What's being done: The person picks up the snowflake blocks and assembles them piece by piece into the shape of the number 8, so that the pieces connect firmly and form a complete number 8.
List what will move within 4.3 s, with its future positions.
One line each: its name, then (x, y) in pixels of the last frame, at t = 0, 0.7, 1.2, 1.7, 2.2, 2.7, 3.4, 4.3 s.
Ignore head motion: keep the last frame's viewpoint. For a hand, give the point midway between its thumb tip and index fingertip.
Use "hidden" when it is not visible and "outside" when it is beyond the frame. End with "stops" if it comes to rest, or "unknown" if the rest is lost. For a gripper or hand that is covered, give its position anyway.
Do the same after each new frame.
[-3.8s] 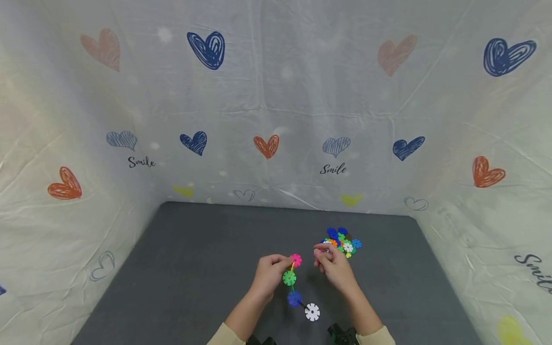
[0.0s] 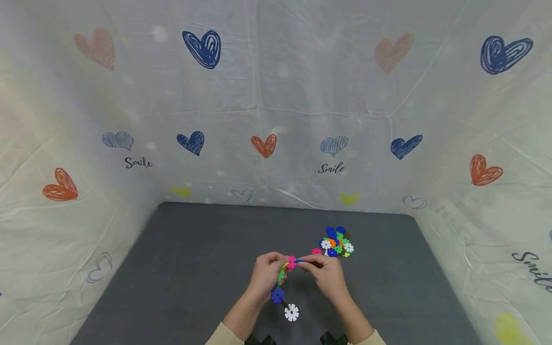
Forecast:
light blue snowflake block: (298, 261) (298, 259) (291, 254) (291, 253) (290, 253) (289, 253) (291, 254) (297, 256)
white snowflake block: (348, 247) (348, 247) (349, 247) (349, 247) (352, 249) (354, 251) (344, 245) (305, 253)
right hand: (297, 263) (308, 254) (347, 243) (350, 246) (354, 248) (357, 250) (345, 244) (304, 251)

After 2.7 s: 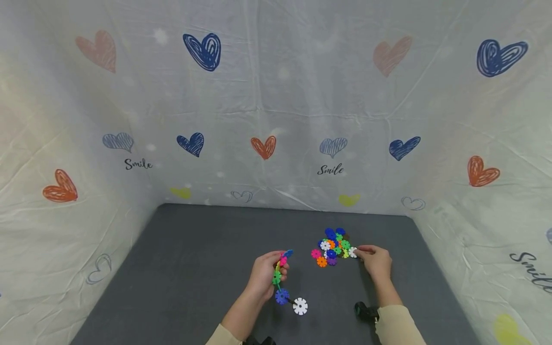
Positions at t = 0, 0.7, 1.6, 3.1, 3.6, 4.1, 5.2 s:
multicolored snowflake block chain: (278, 277) (278, 278) (281, 278) (282, 281) (283, 279) (288, 292) (281, 288)
light blue snowflake block: (289, 254) (290, 255) (296, 257) (297, 261) (294, 256) (293, 264) (282, 260)
white snowflake block: (353, 252) (343, 246) (305, 254) (304, 258) (302, 252) (299, 257) (287, 253)
left hand: (282, 254) (284, 255) (293, 256) (294, 262) (292, 256) (294, 258) (283, 255)
right hand: (357, 251) (344, 245) (303, 252) (301, 254) (303, 251) (299, 254) (356, 248)

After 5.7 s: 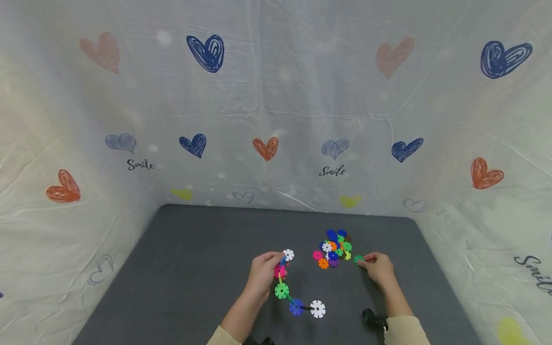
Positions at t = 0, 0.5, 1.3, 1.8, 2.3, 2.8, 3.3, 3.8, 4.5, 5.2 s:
multicolored snowflake block chain: (282, 290) (280, 291) (275, 291) (276, 293) (277, 294) (276, 296) (279, 300) (279, 297) (294, 293) (295, 292)
dark green snowflake block: (359, 259) (348, 249) (306, 253) (300, 256) (300, 258) (299, 260) (300, 263) (294, 258) (291, 252) (290, 250)
right hand: (360, 262) (346, 256) (306, 257) (300, 259) (301, 261) (298, 263) (298, 265) (313, 254) (347, 256) (350, 259)

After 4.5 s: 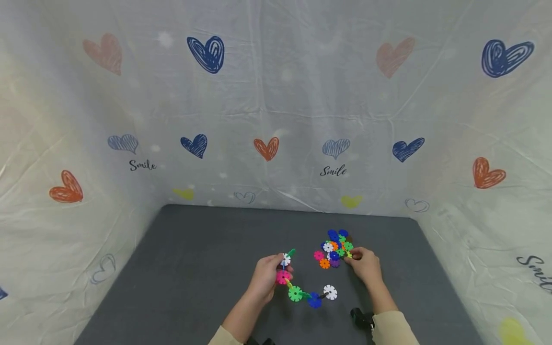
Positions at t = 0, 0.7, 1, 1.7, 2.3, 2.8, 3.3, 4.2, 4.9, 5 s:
multicolored snowflake block chain: (295, 293) (296, 292) (294, 290) (289, 290) (286, 295) (279, 296) (277, 297) (298, 300) (306, 293) (305, 291)
light blue snowflake block: (284, 267) (283, 267) (282, 265) (279, 265) (280, 267) (280, 267) (281, 268) (291, 278) (284, 277) (282, 274)
white snowflake block: (285, 260) (285, 258) (284, 257) (282, 256) (283, 257) (284, 259) (285, 260) (293, 268) (280, 267) (278, 266)
dark green snowflake block: (292, 252) (291, 251) (290, 249) (286, 249) (289, 252) (292, 254) (292, 257) (296, 262) (282, 258) (280, 257)
yellow snowflake block: (348, 255) (350, 256) (353, 255) (353, 248) (312, 250) (300, 252) (300, 254) (300, 253) (283, 248) (281, 247)
right hand: (348, 256) (351, 259) (353, 259) (354, 248) (314, 249) (301, 250) (299, 252) (298, 247) (321, 240) (331, 241)

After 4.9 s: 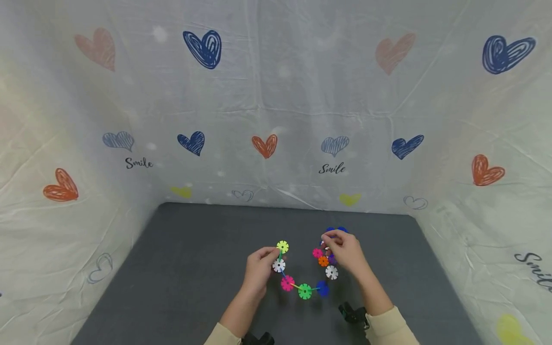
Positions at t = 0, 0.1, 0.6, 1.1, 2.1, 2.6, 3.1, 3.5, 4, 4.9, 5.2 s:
multicolored snowflake block chain: (304, 291) (304, 289) (302, 288) (299, 289) (286, 294) (285, 299) (283, 303) (283, 304) (312, 309) (313, 272) (312, 275)
light blue snowflake block: (283, 275) (281, 273) (280, 272) (278, 273) (270, 273) (271, 275) (272, 276) (273, 278) (289, 288) (287, 270) (286, 272)
white snowflake block: (279, 265) (277, 264) (276, 264) (273, 265) (269, 264) (272, 265) (274, 266) (275, 268) (284, 277) (278, 264) (279, 266)
dark green snowflake block: (281, 256) (279, 255) (277, 255) (276, 256) (270, 255) (275, 256) (278, 258) (280, 261) (287, 268) (277, 255) (277, 256)
yellow snowflake block: (282, 246) (279, 246) (278, 246) (277, 246) (273, 247) (279, 248) (284, 250) (285, 253) (290, 259) (274, 248) (275, 248)
light green snowflake block: (340, 251) (340, 251) (340, 251) (338, 251) (329, 241) (301, 245) (292, 249) (293, 251) (295, 254) (277, 239) (277, 239)
left hand: (279, 252) (276, 251) (275, 250) (273, 250) (269, 249) (274, 249) (279, 250) (280, 252) (286, 260) (273, 249) (272, 249)
right hand: (320, 239) (329, 239) (343, 253) (343, 253) (331, 243) (301, 247) (292, 251) (291, 252) (294, 255) (348, 252) (352, 256)

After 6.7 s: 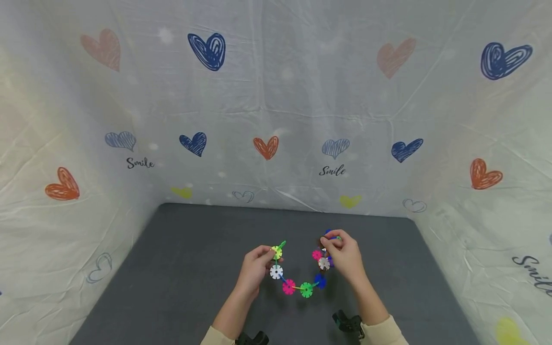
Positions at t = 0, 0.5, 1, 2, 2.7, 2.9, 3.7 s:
multicolored snowflake block chain: (306, 289) (301, 298) (298, 300) (306, 303) (317, 295) (313, 300) (314, 280)
light blue snowflake block: (283, 280) (280, 283) (279, 282) (284, 287) (296, 293) (291, 294) (289, 282)
white snowflake block: (276, 272) (276, 273) (275, 273) (280, 277) (289, 287) (284, 287) (280, 279)
dark green snowflake block: (276, 263) (279, 264) (278, 263) (282, 268) (287, 278) (283, 277) (276, 271)
yellow snowflake block: (277, 252) (281, 254) (281, 253) (285, 257) (285, 269) (282, 268) (272, 263)
light green snowflake block: (282, 244) (288, 247) (288, 248) (290, 250) (288, 258) (285, 258) (273, 253)
brown snowflake block: (323, 241) (299, 243) (297, 243) (295, 243) (293, 247) (289, 248) (276, 244)
left hand: (275, 252) (279, 253) (279, 252) (283, 256) (287, 254) (284, 252) (271, 247)
right hand: (321, 239) (298, 242) (295, 240) (292, 242) (290, 247) (294, 243) (334, 262)

